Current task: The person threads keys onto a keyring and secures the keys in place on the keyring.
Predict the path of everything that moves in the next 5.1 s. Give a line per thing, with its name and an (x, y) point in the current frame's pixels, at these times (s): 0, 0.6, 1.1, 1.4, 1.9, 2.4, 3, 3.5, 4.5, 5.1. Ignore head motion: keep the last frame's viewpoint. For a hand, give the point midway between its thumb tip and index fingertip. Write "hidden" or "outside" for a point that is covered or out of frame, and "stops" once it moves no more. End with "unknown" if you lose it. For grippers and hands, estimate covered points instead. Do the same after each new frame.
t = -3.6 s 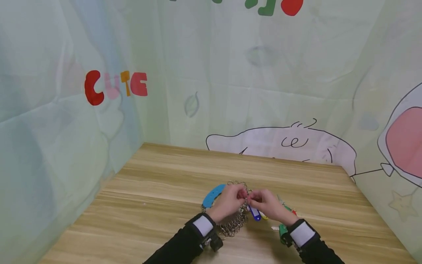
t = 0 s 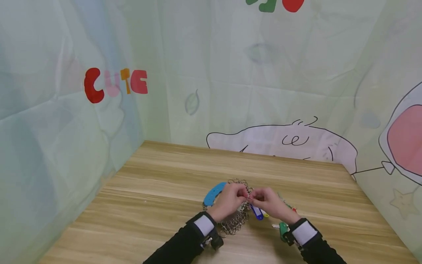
key with blue tag: (257, 212) (257, 203) (260, 198) (258, 198) (259, 198) (260, 197) (260, 196) (263, 196) (255, 200) (255, 200)
key with green tag: (289, 205) hidden hidden hidden hidden hidden hidden hidden (289, 208) (283, 193)
left hand: (239, 197) (236, 195) (235, 195) (236, 195) (237, 196) (238, 196) (239, 195) (240, 197) (240, 206) (238, 199)
right hand: (240, 200) (241, 201) (246, 196) (246, 194) (246, 193) (247, 192) (247, 191) (251, 191) (274, 196) (268, 182)

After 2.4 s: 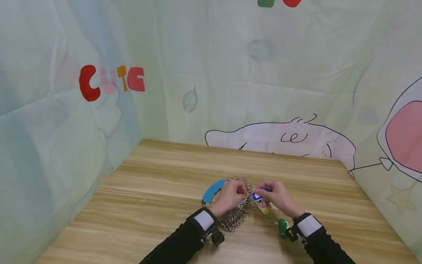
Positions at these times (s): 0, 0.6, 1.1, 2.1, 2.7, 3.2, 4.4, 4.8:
key with green tag: hidden hidden hidden (288, 206) (283, 191) (261, 207) (256, 210) (257, 211)
left hand: (237, 194) (238, 194) (240, 196) (239, 204) (238, 197) stops
right hand: (246, 190) (247, 189) (250, 189) (274, 194) (267, 180) (240, 198) (237, 201) (238, 201)

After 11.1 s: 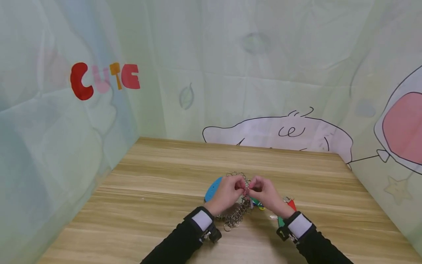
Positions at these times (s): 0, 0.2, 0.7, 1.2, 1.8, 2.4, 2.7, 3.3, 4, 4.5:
key with green tag: (256, 202) (258, 203) (257, 203) (257, 204) (256, 202) (256, 201) hidden hidden (256, 193) (261, 188)
right hand: (240, 190) (240, 190) (239, 192) (240, 191) (240, 190) (240, 192) (240, 192) (239, 192) (243, 191) (248, 185)

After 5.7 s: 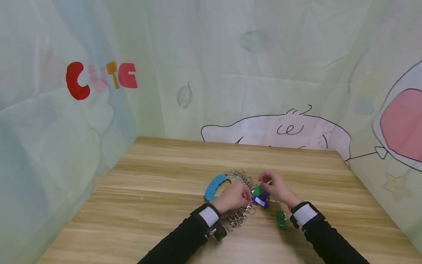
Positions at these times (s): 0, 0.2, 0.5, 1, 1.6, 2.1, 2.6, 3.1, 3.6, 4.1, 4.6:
key with red tag: (290, 208) (290, 208) (290, 208) (286, 205) (277, 184) (268, 188) (259, 198) (252, 196) stops
left hand: (240, 200) (240, 202) (241, 202) (242, 206) (241, 208) (240, 209) (241, 199) (238, 194) stops
right hand: (252, 181) (259, 180) (273, 188) (278, 196) (265, 171) (254, 177) (244, 194) (240, 199) stops

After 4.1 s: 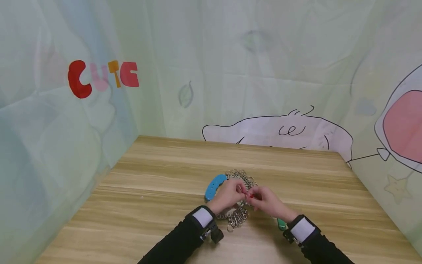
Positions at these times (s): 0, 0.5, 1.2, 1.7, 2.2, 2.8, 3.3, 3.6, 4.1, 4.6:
key with red tag: (252, 197) (253, 198) (260, 209) (257, 208) (254, 208) (249, 208) (258, 206) (257, 206) (256, 203) (258, 202)
right hand: (238, 199) (239, 200) (241, 201) (238, 200) (240, 197) (239, 197) (243, 196) (244, 196) (244, 193) (245, 192)

